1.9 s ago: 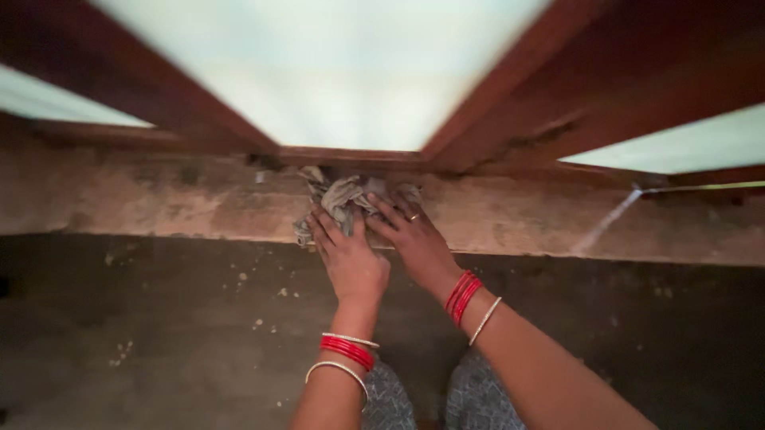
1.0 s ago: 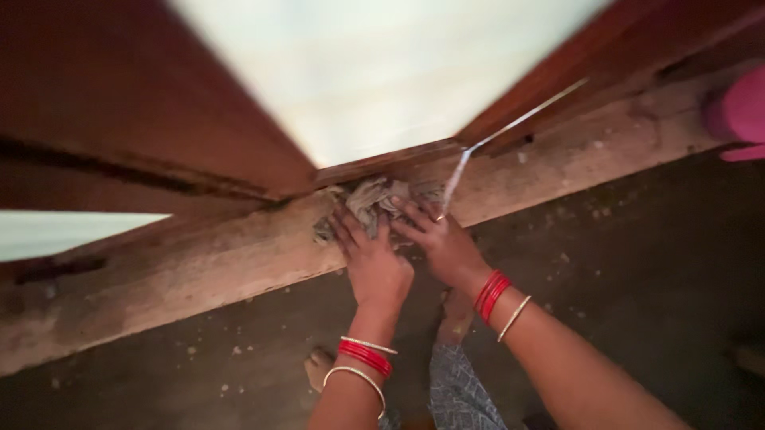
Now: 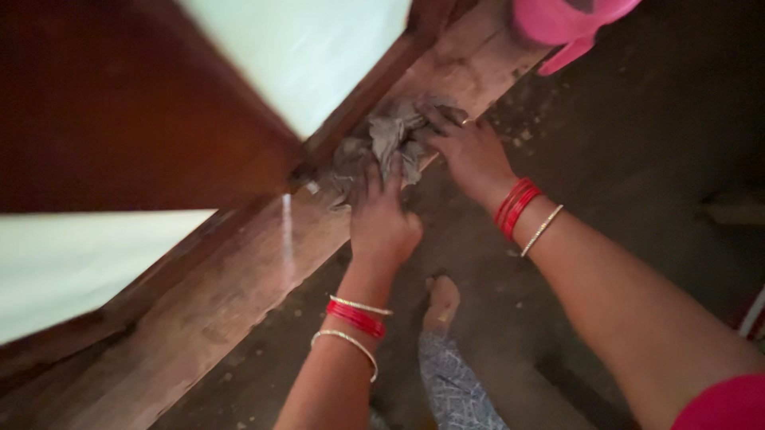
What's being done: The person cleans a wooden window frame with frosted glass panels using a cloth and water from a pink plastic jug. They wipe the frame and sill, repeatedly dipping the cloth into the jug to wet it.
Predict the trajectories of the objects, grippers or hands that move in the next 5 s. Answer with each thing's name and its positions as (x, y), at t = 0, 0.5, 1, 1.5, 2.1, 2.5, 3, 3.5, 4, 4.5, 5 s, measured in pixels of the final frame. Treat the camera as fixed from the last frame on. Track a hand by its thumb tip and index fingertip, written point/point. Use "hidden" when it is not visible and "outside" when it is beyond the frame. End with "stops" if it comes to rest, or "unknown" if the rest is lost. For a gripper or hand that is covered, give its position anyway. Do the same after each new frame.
grey cleaning cloth: (388, 141) (457, 82) (464, 78) (444, 105) (414, 183) (412, 217) (411, 219) (432, 219) (327, 225) (334, 220) (386, 223)
left hand: (406, 214)/(392, 152) (463, 143)/(459, 89) (459, 142)/(459, 77) (444, 160)/(450, 116) (407, 234)/(409, 211) (388, 251)/(381, 241) (374, 212)/(401, 199) (386, 219)/(366, 210) (279, 236)/(261, 220) (293, 239)/(273, 220) (252, 263)/(241, 223)
right hand: (445, 154)/(419, 138) (490, 111)/(472, 90) (484, 99)/(467, 76) (482, 123)/(470, 96) (452, 200)/(438, 195) (465, 203)/(444, 188) (440, 231)/(437, 194) (448, 218)/(437, 191) (334, 245)/(329, 198) (333, 226)/(342, 205) (383, 220)/(401, 196)

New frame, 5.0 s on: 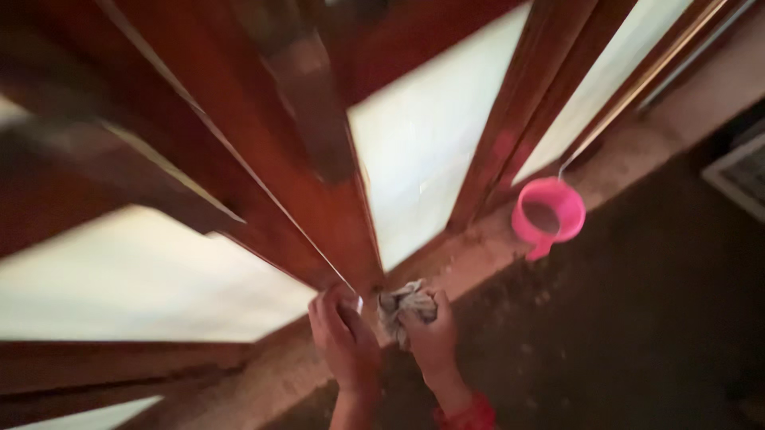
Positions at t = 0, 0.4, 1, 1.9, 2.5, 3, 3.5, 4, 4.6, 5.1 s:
grey cleaning cloth: (405, 309) (396, 251) hidden hidden hidden hidden hidden hidden hidden hidden
left hand: (342, 305)/(342, 286) (325, 256)/(297, 216) unknown
right hand: (404, 307)/(415, 295) (390, 270)/(412, 215) unknown

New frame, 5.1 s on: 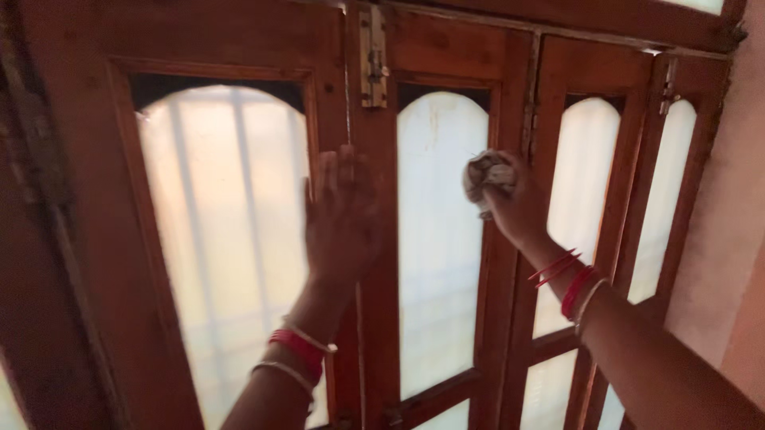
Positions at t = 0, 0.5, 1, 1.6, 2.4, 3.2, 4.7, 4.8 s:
grey cleaning cloth: (489, 178) (480, 182) (469, 190) (487, 196) (488, 215) (484, 269) outside outside
left hand: (367, 205)/(360, 157) (394, 204)/(379, 156) (377, 198)/(368, 159) (383, 201)/(383, 157) (382, 223)/(377, 181) (385, 284)/(372, 254) outside outside
right hand: (489, 187)/(497, 157) (480, 194)/(494, 157) (469, 204)/(483, 171) (484, 208)/(506, 177) (474, 231)/(499, 192) (471, 280)/(491, 246) outside/(528, 421) outside

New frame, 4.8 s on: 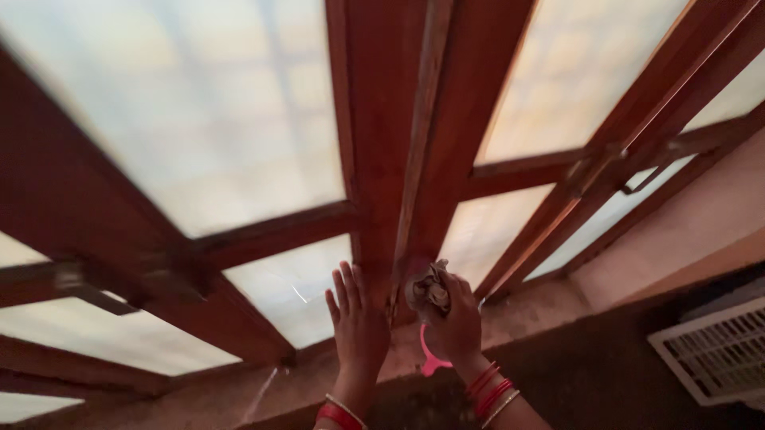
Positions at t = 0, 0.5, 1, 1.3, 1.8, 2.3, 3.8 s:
grey cleaning cloth: (429, 290) (439, 318) (438, 334) (441, 337) (438, 335) (440, 334) (353, 363)
pink plastic jug: (432, 349) (432, 349) (432, 349) (432, 349) (432, 349) (444, 331) (352, 360)
left hand: (379, 304)/(352, 267) (418, 325)/(400, 293) (429, 352)/(421, 328) (433, 355)/(422, 327) (434, 353)/(421, 327) (431, 349)/(409, 325) (332, 378)/(318, 358)
right hand: (420, 303)/(440, 272) (441, 326)/(452, 300) (446, 341)/(447, 324) (435, 353)/(435, 340) (435, 347)/(435, 342) (455, 333)/(452, 324) (377, 372)/(383, 340)

